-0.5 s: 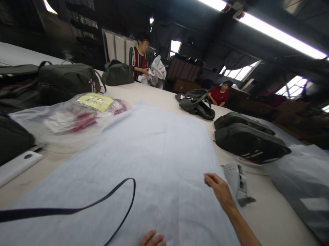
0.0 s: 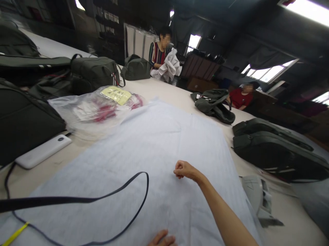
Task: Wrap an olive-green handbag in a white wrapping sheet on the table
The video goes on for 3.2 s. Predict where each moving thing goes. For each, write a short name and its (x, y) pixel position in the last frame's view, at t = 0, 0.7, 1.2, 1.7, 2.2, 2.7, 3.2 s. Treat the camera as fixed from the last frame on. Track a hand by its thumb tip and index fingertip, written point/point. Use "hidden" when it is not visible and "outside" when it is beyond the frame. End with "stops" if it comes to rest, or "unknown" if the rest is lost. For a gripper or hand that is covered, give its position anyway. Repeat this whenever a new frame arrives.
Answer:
white wrapping sheet: hidden (161, 181) (158, 176) (160, 171) (162, 180) (164, 194) (166, 202)
right hand: (175, 173)/(177, 170) (182, 167)/(183, 171) (163, 185)/(166, 170) (165, 158)/(169, 148) (184, 223)/(186, 200) outside/(174, 231) outside/(173, 231)

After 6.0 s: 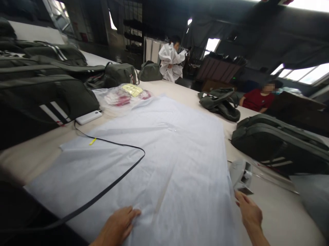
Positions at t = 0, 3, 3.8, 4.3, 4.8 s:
white wrapping sheet: (157, 157) hidden (160, 159) (147, 157) (139, 155)

